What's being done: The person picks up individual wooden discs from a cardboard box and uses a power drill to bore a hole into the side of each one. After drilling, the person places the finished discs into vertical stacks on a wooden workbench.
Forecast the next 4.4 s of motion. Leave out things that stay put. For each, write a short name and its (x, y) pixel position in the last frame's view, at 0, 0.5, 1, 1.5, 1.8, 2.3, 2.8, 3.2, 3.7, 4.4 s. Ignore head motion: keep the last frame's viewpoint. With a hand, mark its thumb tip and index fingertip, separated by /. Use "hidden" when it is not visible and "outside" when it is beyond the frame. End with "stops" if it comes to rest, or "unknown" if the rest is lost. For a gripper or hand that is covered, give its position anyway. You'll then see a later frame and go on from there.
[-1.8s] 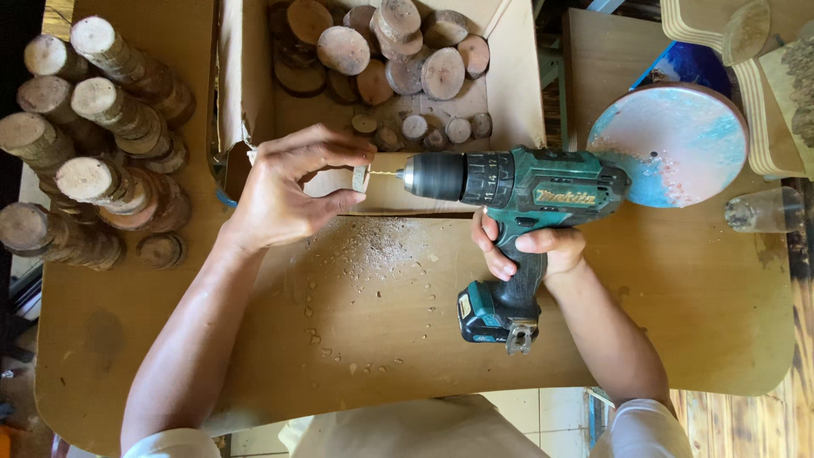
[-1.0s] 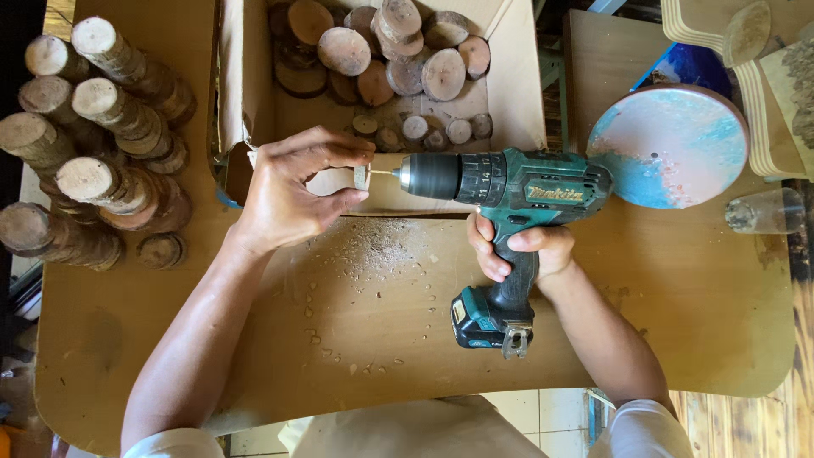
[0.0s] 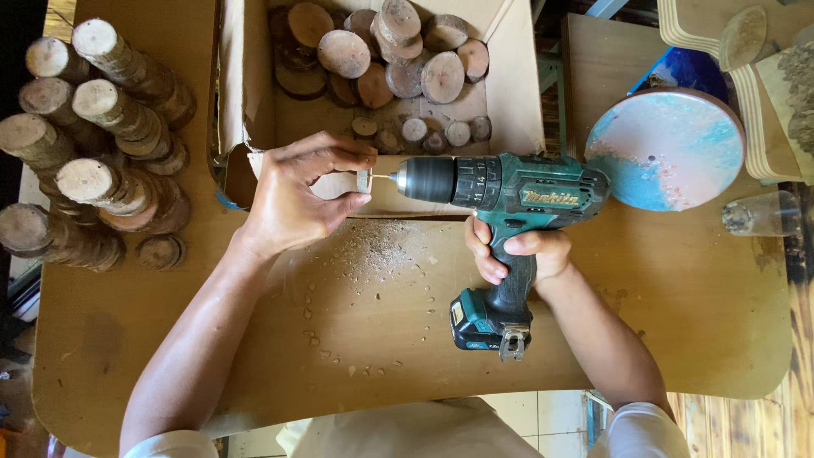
teal cordless drill: (511, 195) (513, 198) (527, 202) (525, 213) (524, 217) (516, 218) (520, 213) stops
small wooden disc: (364, 179) (366, 176) (377, 166) (370, 156) (366, 156) (360, 160) (360, 170) (359, 168) (359, 175) (361, 178)
left hand: (375, 194)/(371, 170) (373, 188)/(372, 162) (381, 194)/(384, 148) (366, 169)/(383, 146) (361, 165)/(378, 137) (357, 169)/(379, 122) (362, 192)/(371, 139) (365, 189)/(366, 140) (364, 181)/(363, 141) (359, 175)/(366, 145)
right hand: (512, 251)/(484, 240) (512, 255)/(478, 238) (519, 259)/(487, 235) (509, 267)/(480, 242) (506, 271)/(477, 243) (505, 275)/(473, 251) (517, 270)/(486, 257) (517, 269)/(485, 256) (519, 267)/(488, 255) (512, 265)/(484, 255)

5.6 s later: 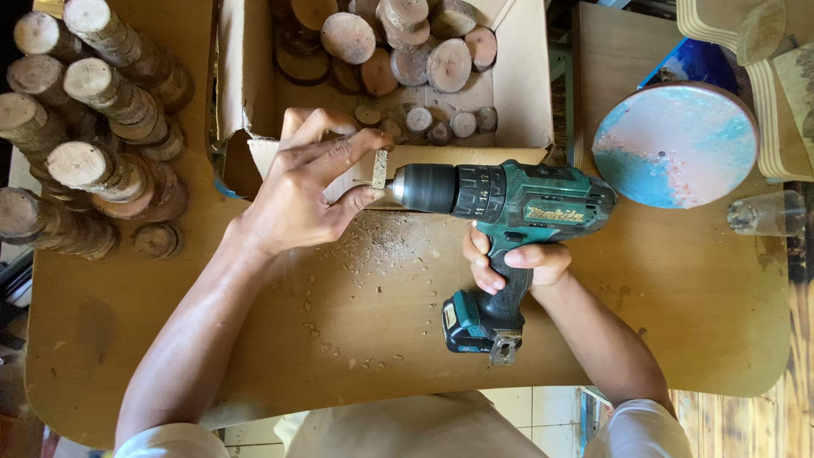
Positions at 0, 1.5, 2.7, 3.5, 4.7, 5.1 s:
teal cordless drill: (514, 204) (509, 179) (519, 201) (495, 222) stops
small wooden disc: (380, 169) (368, 155) (349, 173) (153, 267) hidden (151, 240)
left hand: (386, 186)/(382, 139) (374, 171)/(370, 128) (317, 198)/(374, 143) (135, 289)/(138, 280) (280, 178)/(267, 167) (425, 120)/(439, 96)
right hand: (514, 260)/(484, 248) (514, 229)/(485, 226) (535, 247)/(477, 224) (515, 257)/(483, 266) (516, 256)/(465, 248) (519, 261)/(477, 269)

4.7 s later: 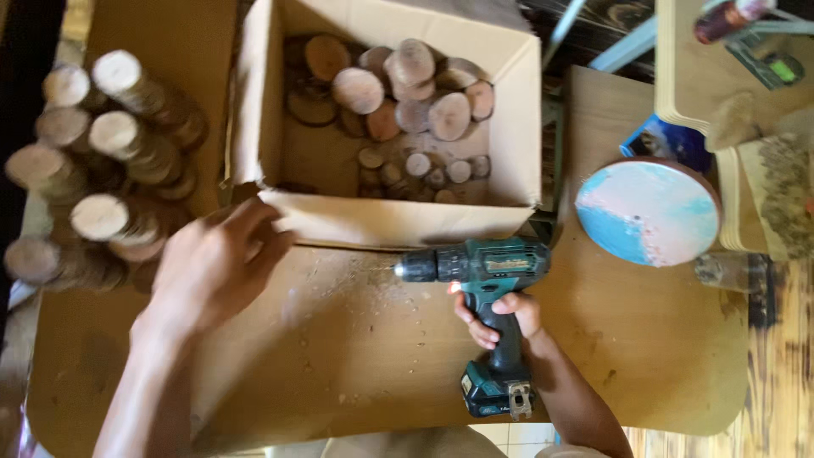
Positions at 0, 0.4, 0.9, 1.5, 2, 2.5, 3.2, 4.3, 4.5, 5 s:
teal cordless drill: (486, 271) (482, 274) (485, 273) (517, 258) (532, 238) (520, 248) stops
small wooden disc: (418, 164) (418, 164) (426, 139) (400, 176) (396, 183) (393, 186) (384, 199) (380, 196) (380, 198) (379, 204)
left hand: (288, 235)/(275, 223) (423, 171)/(437, 148) (424, 152)/(441, 132) (390, 188)/(415, 155) (382, 198)/(409, 163) (384, 207)/(406, 168) (377, 217)/(402, 182) (376, 232)/(391, 178) (378, 233)/(393, 183) (374, 239)/(390, 190)
right hand: (499, 308)/(453, 294) (502, 312)/(464, 314) (497, 318)/(460, 305) (512, 310)/(479, 287) (519, 296)/(479, 260) (498, 296)/(460, 263) (509, 305)/(474, 271) (522, 297)/(483, 279) stops

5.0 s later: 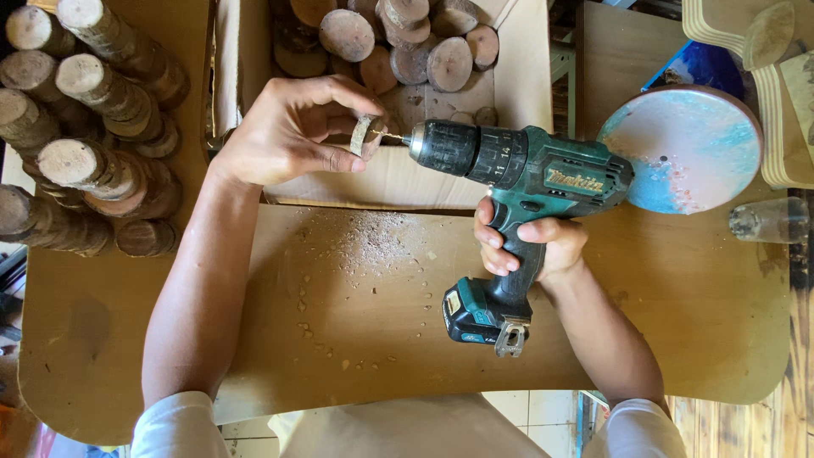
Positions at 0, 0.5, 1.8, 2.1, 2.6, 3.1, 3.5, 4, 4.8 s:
teal cordless drill: (533, 176) (532, 174) (530, 182) (539, 193) (544, 193) (543, 192) (538, 193) (522, 179) (516, 176)
left hand: (360, 172)/(376, 114) (366, 171)/(370, 120) (357, 175)/(372, 121) (351, 178)/(377, 125) (353, 142)/(390, 113) (351, 157)/(382, 116) (360, 171)/(373, 116) (361, 171)/(360, 124) (362, 179)/(361, 135)
right hand: (528, 233)/(487, 220) (536, 232)/(492, 224) (525, 239)/(484, 226) (534, 253)/(492, 235) (536, 253)/(494, 234) (537, 251)/(493, 233) (532, 251)/(492, 236) (520, 234)/(487, 229) (516, 231)/(488, 228)

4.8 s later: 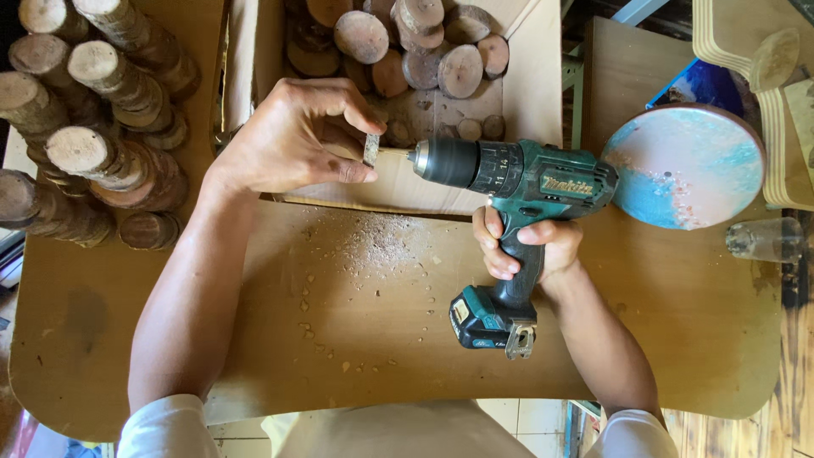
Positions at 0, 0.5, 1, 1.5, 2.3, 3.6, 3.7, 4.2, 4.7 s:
small wooden disc: (371, 149) (373, 150) (377, 151) (374, 152) (375, 152) (386, 159) (387, 157) (386, 152) (379, 146)
left hand: (377, 181)/(378, 137) (379, 182)/(379, 138) (383, 184)/(382, 141) (381, 183)/(383, 139) (382, 184)/(384, 140) (392, 193)/(395, 152) (395, 187)/(396, 149) (396, 182)/(388, 145) (388, 173)/(382, 138)

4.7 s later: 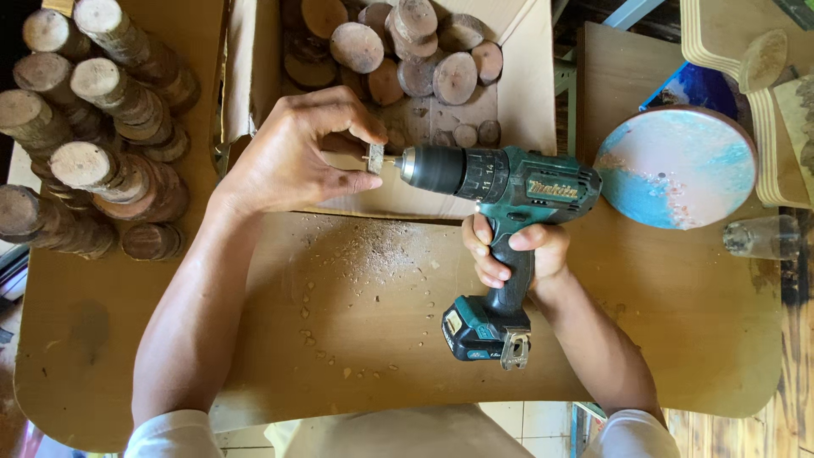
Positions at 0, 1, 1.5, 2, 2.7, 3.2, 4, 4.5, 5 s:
teal cordless drill: (515, 190) (522, 201) (506, 241) (494, 243) (487, 242) (481, 241) (488, 238) stops
small wooden disc: (375, 158) (348, 141) (353, 164) (363, 176) (121, 278) (135, 250) (143, 240) stops
left hand: (385, 184)/(377, 150) (360, 170)/(351, 136) (319, 176)/(369, 131) (333, 185)/(380, 144) (158, 280)/(96, 256) (164, 245)/(97, 231) (382, 104)/(377, 82) (365, 142)/(366, 130) (376, 123)/(370, 115)
right hand: (518, 244)/(488, 241) (523, 254)/(491, 249) (518, 286)/(482, 282) (507, 286)/(448, 263) (499, 285)/(458, 279) (496, 280)/(456, 269) (505, 273)/(464, 287) stops

